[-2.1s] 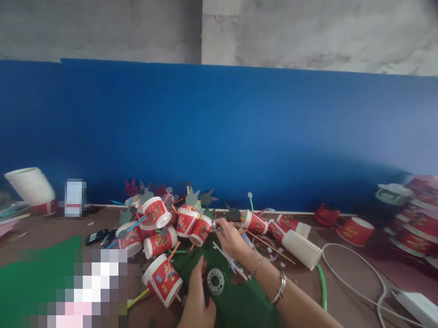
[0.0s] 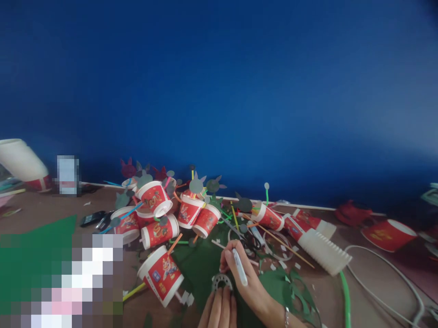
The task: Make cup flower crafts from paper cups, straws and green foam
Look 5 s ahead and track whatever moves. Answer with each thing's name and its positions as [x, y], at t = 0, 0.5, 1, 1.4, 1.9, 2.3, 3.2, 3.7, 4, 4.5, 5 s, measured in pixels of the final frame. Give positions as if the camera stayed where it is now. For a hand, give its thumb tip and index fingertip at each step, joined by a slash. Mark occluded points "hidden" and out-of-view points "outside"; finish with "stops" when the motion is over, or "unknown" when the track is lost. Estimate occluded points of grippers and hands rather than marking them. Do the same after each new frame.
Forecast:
white marker pen with purple tip: [240, 267] [240, 266] [224, 246] [207, 254] [205, 254] [204, 253] [238, 256] [258, 285] [264, 305] outside [244, 306]
left hand: [231, 312]/[234, 296] [231, 311]/[235, 299] [237, 317]/[234, 301] [233, 316]/[235, 300] [233, 321]/[236, 299] [232, 319]/[235, 299] [234, 318]/[236, 300] [228, 318]/[235, 301] [229, 321]/[234, 314] [219, 326]/[233, 293] outside/[235, 301]
right hand: [228, 250]/[227, 257] [226, 250]/[225, 256] [214, 261]/[214, 263] [205, 267]/[211, 275] [203, 270]/[209, 277] [204, 269]/[211, 274] [229, 262]/[227, 270] [244, 281]/[241, 287] [246, 292]/[243, 299] [247, 320]/[240, 320] [243, 315]/[235, 298]

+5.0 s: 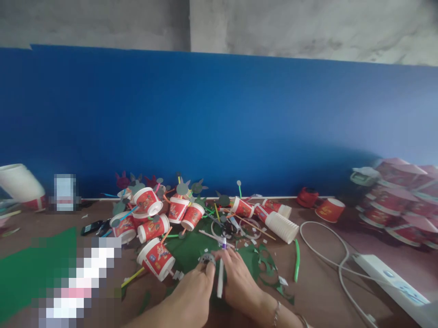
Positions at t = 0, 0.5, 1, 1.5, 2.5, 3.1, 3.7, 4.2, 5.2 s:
white marker pen with purple tip: [221, 271] [216, 261] [216, 261] [202, 311] [189, 298] [205, 311] [233, 297] [244, 272] [230, 282]
left hand: [198, 296]/[215, 269] [200, 256]/[200, 261] [215, 271]/[210, 269] [217, 268]/[208, 265] [219, 272]/[210, 266] [217, 270]/[208, 266] [217, 268]/[208, 266] [218, 268]/[208, 265] [200, 270]/[203, 248]
right hand: [221, 277]/[215, 266] [216, 273]/[212, 255] [214, 269]/[212, 252] [199, 309]/[199, 315] [194, 286]/[189, 289] [201, 294]/[201, 300] [220, 292]/[226, 307] [229, 268]/[234, 278] [228, 296]/[221, 263]

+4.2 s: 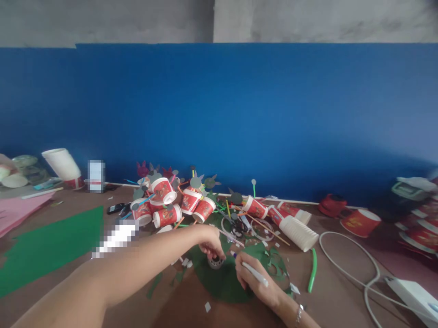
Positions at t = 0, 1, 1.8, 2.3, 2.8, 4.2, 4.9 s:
white marker pen with purple tip: [252, 271] [236, 278] [242, 275] [238, 269] [239, 265] [241, 249] [228, 241]
black cylinder with perforated grey top: [216, 259] [209, 251] [222, 267] [224, 264] [226, 258] stops
left hand: [225, 262]/[215, 258] [208, 261]/[212, 241] [217, 277]/[219, 250] [216, 276]/[220, 247] [214, 278]/[220, 246] [224, 269]/[227, 253] [223, 269]/[225, 254]
right hand: [237, 265]/[241, 275] [233, 291]/[229, 258] [239, 282]/[234, 267] [232, 276]/[230, 260] [232, 270]/[231, 255] [230, 246]/[232, 255] [227, 245]/[230, 256]

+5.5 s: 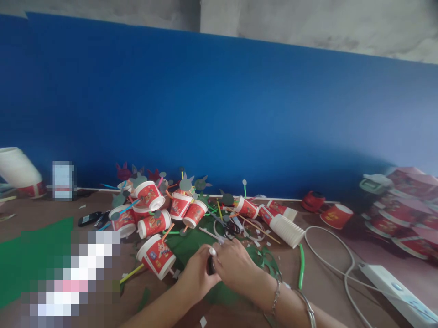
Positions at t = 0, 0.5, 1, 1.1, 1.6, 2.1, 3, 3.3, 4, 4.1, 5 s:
white marker pen with purple tip: [213, 253] [232, 261] [244, 242] [245, 242] [245, 245] stops
black cylinder with perforated grey top: [211, 265] [216, 264] [219, 264] [219, 264] [221, 264] [219, 264] [219, 264] [219, 264] [218, 264] [218, 264] [219, 269]
right hand: [218, 259]/[217, 263] [225, 262]/[223, 267] [239, 238]/[238, 249] [240, 238]/[239, 251] [238, 240]/[237, 250] stops

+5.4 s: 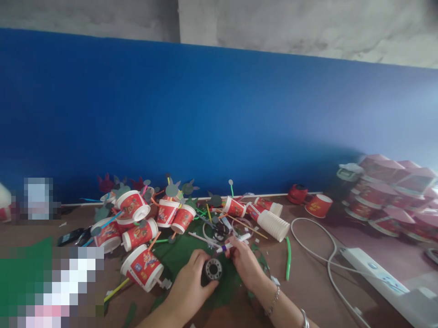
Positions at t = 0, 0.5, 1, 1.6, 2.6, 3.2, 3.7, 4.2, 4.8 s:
white marker pen with purple tip: [235, 242] [233, 243] [257, 223] [234, 251] [229, 250] [213, 244] [217, 268] [229, 252] [237, 238]
left hand: [211, 281]/[213, 263] [216, 275]/[215, 259] stops
right hand: [230, 238]/[228, 243] [230, 239]/[228, 246] [250, 220]/[249, 227] [225, 253]/[225, 258] [222, 253]/[222, 259] [216, 253]/[218, 256] [219, 270]/[216, 270] [222, 257]/[221, 261] [232, 235]/[230, 239]

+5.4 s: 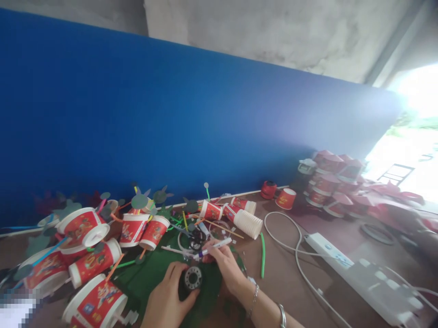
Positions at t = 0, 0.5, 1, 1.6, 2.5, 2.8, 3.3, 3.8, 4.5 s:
black cylinder with perforated grey top: [193, 278] [193, 278] [193, 278] [192, 277] [191, 273] [191, 274] [191, 273] [181, 267] [166, 260]
left hand: [190, 288]/[189, 271] [190, 287]/[189, 271] [190, 288]/[189, 271] [189, 288]/[190, 269] [188, 288]/[189, 259] [186, 286]/[189, 259] [186, 285]/[189, 259] [182, 274]/[179, 254] [169, 259]/[162, 250]
right hand: [207, 245]/[206, 250] [206, 245]/[205, 250] [207, 246]/[206, 251] [207, 245]/[207, 250] [208, 245]/[207, 249] [208, 244]/[208, 250] [208, 244]/[208, 250] [207, 247]/[206, 250] [206, 253]/[214, 262]

